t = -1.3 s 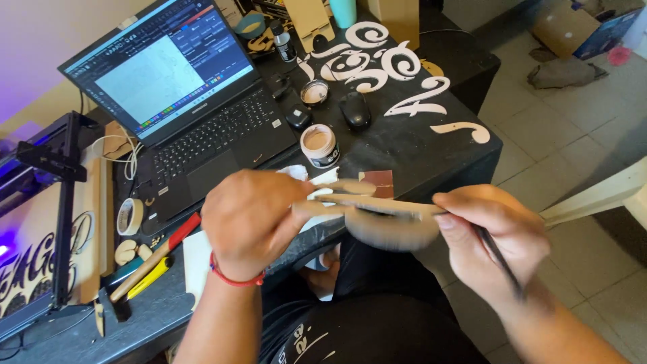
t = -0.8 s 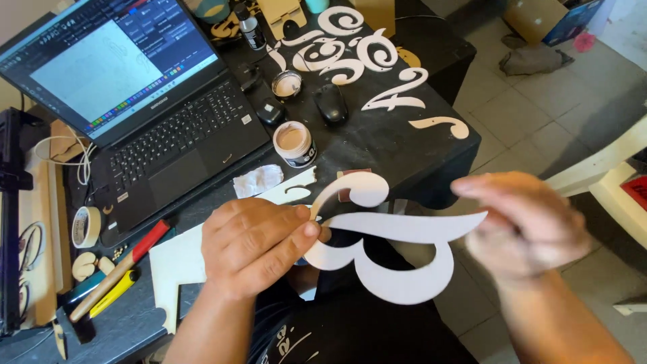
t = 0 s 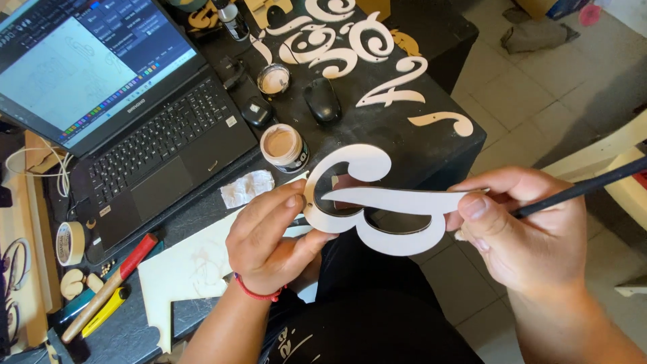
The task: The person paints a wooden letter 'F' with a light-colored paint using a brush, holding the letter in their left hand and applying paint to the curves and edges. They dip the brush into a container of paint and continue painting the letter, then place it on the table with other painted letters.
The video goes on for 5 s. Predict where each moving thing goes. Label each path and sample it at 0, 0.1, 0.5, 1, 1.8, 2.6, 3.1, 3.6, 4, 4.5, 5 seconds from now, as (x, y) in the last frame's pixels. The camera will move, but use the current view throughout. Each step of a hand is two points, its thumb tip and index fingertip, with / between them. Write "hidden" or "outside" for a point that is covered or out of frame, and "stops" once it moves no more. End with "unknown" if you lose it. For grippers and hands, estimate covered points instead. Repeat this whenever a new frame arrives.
wooden script letter B: (382, 200) (384, 198) (370, 173) (375, 171) (384, 153) stops
wooden script letter A: (391, 86) (391, 86) (391, 86) (391, 86) (391, 86) (400, 64) (419, 41) (393, 82) (385, 95) stops
wooden script letter Q: (371, 39) (371, 39) (371, 39) (371, 39) (371, 39) (371, 39) (371, 39) (371, 39) (365, 40) (391, 40) (375, 34)
black-handled paintbrush: (566, 195) (562, 193) (535, 208) (527, 212) (455, 147) (497, 8) (572, 144) (465, 30) (387, 14) (487, 23) (424, 16)
left hand: (328, 233)/(293, 201) (335, 233)/(297, 195) (391, 225)/(305, 157) (384, 244)/(292, 151) (349, 191)/(330, 209) (336, 268)/(320, 276) (343, 282)/(342, 275) (329, 266)/(318, 272) (327, 269)/(321, 267) (328, 273)/(322, 270) (318, 267)/(306, 274)
right hand: (468, 203)/(459, 189) (470, 200)/(459, 188) (450, 207)/(440, 199) (461, 208)/(454, 198) (442, 145)/(440, 138) (451, 34)/(459, 33) (514, 92)/(515, 113) (431, 54)/(435, 49) (376, 44)/(380, 42) (424, 30)/(426, 40) (397, 38)/(406, 30)

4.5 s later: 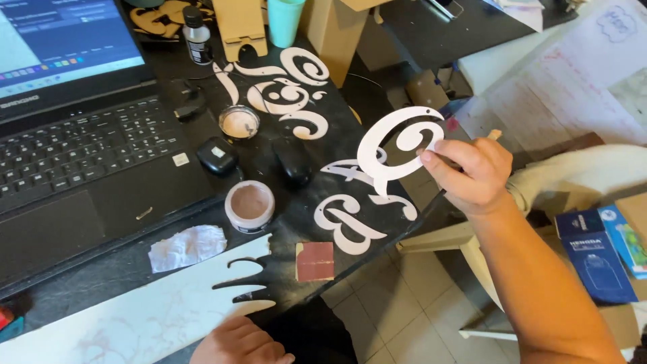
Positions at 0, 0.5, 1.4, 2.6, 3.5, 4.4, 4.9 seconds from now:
wooden script letter Q: (399, 145) (354, 115) (333, 133) stops
wooden script letter C: (304, 123) (304, 123) (332, 114) outside outside outside outside
black-handled paintbrush: (477, 162) (394, 115) (368, 120) outside outside outside outside
left hand: (293, 360)/(283, 355) (291, 357)/(268, 363) (289, 359)/(268, 360) outside outside outside outside
right hand: (425, 146)/(427, 155) (368, 123)/(377, 120) (352, 117)/(354, 116) outside outside/(162, 358) outside/(171, 347) outside

